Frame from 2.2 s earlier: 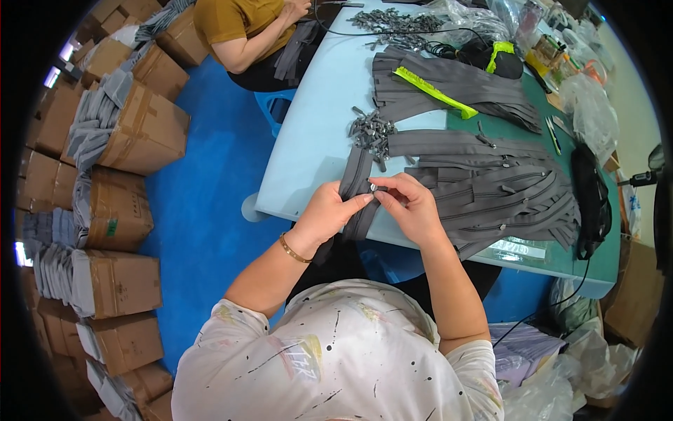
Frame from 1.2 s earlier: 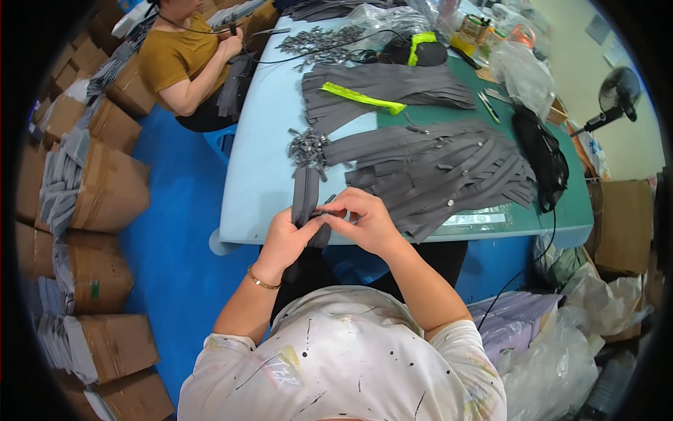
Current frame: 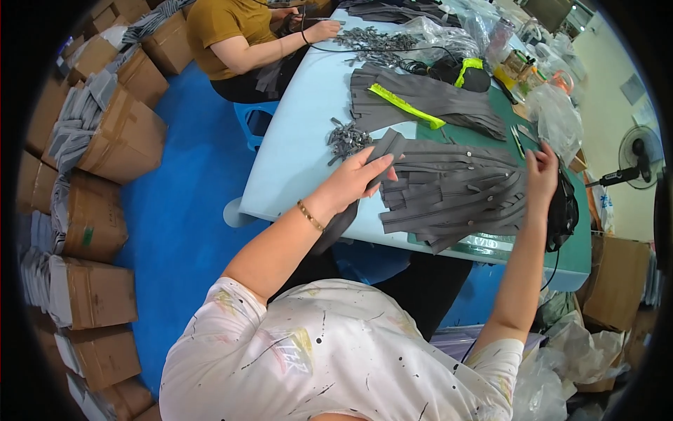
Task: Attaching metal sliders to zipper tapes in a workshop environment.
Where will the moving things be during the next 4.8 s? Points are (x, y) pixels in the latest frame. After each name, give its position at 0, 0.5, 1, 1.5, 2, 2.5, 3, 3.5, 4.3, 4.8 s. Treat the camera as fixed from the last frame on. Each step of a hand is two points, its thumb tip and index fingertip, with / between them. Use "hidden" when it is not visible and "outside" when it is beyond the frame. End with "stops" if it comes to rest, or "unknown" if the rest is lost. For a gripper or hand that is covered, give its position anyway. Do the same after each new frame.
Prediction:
grey zipper tape: (342, 221) (337, 234) (310, 236) (307, 236) (307, 235) (304, 237) (309, 234) (319, 233) (329, 237) (329, 238)
metal zipper slider: hidden hidden hidden hidden hidden (361, 160) (358, 155) (349, 177) (360, 185) (363, 186)
left hand: (391, 159)/(399, 160) (363, 196)/(365, 201) (314, 184)/(324, 187) (326, 177)/(332, 184) (328, 178)/(334, 184) (324, 175)/(331, 180) (329, 173)/(336, 175) (343, 181)/(348, 177) (348, 193)/(350, 190) (350, 195)/(355, 193)
right hand: (530, 151)/(537, 144) (377, 195)/(371, 184) (377, 169)/(370, 147) (418, 178)/(410, 170) (363, 154)/(370, 142) (365, 167)/(365, 153) (362, 161)/(356, 148) (355, 175)/(351, 166) (367, 186)/(362, 179) (367, 190)/(359, 175)

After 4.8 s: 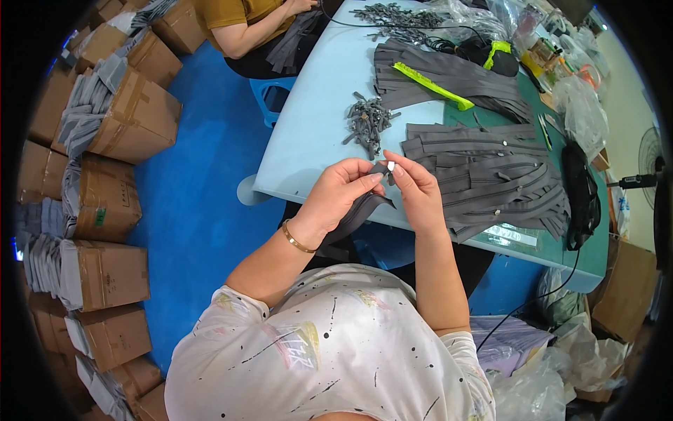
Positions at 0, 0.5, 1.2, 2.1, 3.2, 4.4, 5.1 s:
grey zipper tape: (350, 220) (352, 222) (336, 220) (334, 220) (337, 219) (342, 221) (347, 219)
metal zipper slider: (390, 166) (386, 168) (362, 155) (371, 168) (378, 165) (376, 170) (372, 172)
left hand: (376, 175)/(381, 172) (374, 176)/(378, 168) (351, 158)/(357, 143) (356, 171)/(361, 159) (360, 176)/(363, 170) (363, 185)/(367, 184) (366, 186)/(368, 185)
right hand: (394, 171)/(385, 154) (388, 169)/(386, 148) (367, 166)/(368, 162) (372, 175)/(374, 167) (376, 176)/(373, 161) (376, 179)/(374, 165) (375, 181)/(373, 171)

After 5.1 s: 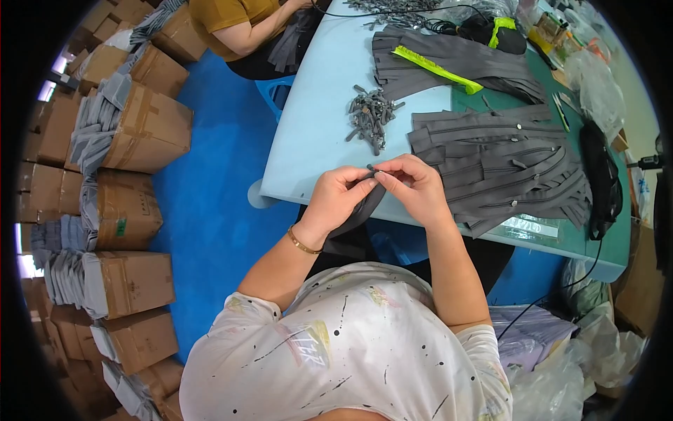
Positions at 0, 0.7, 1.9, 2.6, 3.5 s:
grey zipper tape: (355, 218) (356, 214) (556, 155) hidden hidden
bunch of grey zipper tapes: hidden hidden hidden (503, 59) (582, 62)
metal zipper slider: (373, 171) hidden (555, 158) (562, 160) (562, 160)
left hand: (374, 183)/(376, 181) (373, 189)/(372, 190) (527, 145)/(525, 134) (472, 48)/(470, 39) (551, 26)/(562, 21)
right hand: (382, 177)/(379, 166) (379, 175)/(379, 167) (597, 158)/(601, 153) (570, 234)/(578, 226) (505, 177)/(501, 134)

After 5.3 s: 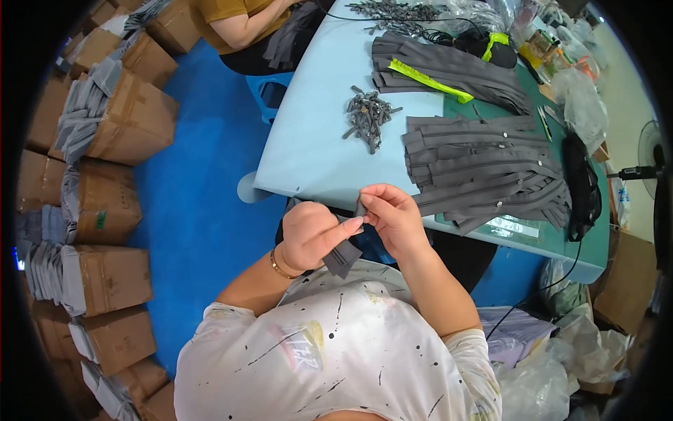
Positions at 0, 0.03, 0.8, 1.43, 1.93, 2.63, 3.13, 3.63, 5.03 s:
bunch of grey zipper tapes: (341, 253) (338, 249) (330, 210) (338, 205) (337, 207) (351, 207) (353, 209) (353, 206) (348, 207)
metal zipper slider: hidden hidden hidden hidden (382, 148) (383, 165) (380, 172) (385, 170) (371, 168)
left hand: (339, 225)/(357, 218) (340, 225)/(358, 219) (351, 168)/(354, 161) (358, 171)/(358, 166) (355, 167)/(355, 164) (371, 174)/(371, 169) (373, 177)/(372, 171) (373, 176)/(372, 172) (363, 174)/(369, 164)
right hand: (364, 201)/(361, 197) (364, 196)/(359, 193) (393, 135)/(388, 119) (368, 100)/(364, 94) (388, 152)/(393, 143) (392, 167)/(386, 156) (387, 171)/(385, 165) (393, 165)/(382, 167) (375, 176)/(374, 177)

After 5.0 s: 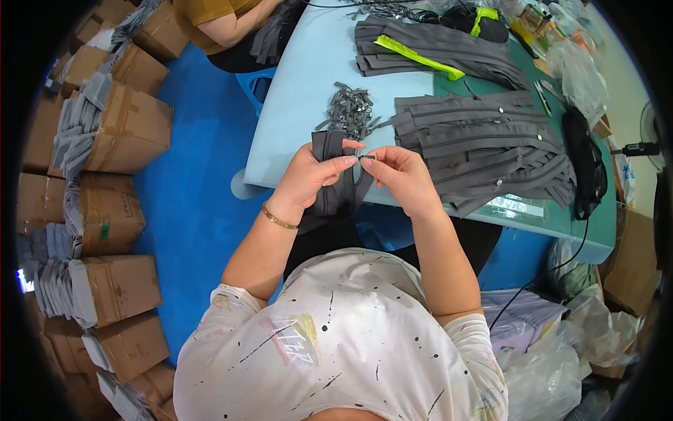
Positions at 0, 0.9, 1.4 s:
metal zipper slider: (360, 154) (359, 161) (359, 169)
right hand: (365, 161)/(364, 162) (369, 173)/(368, 170) (368, 177)/(367, 177)

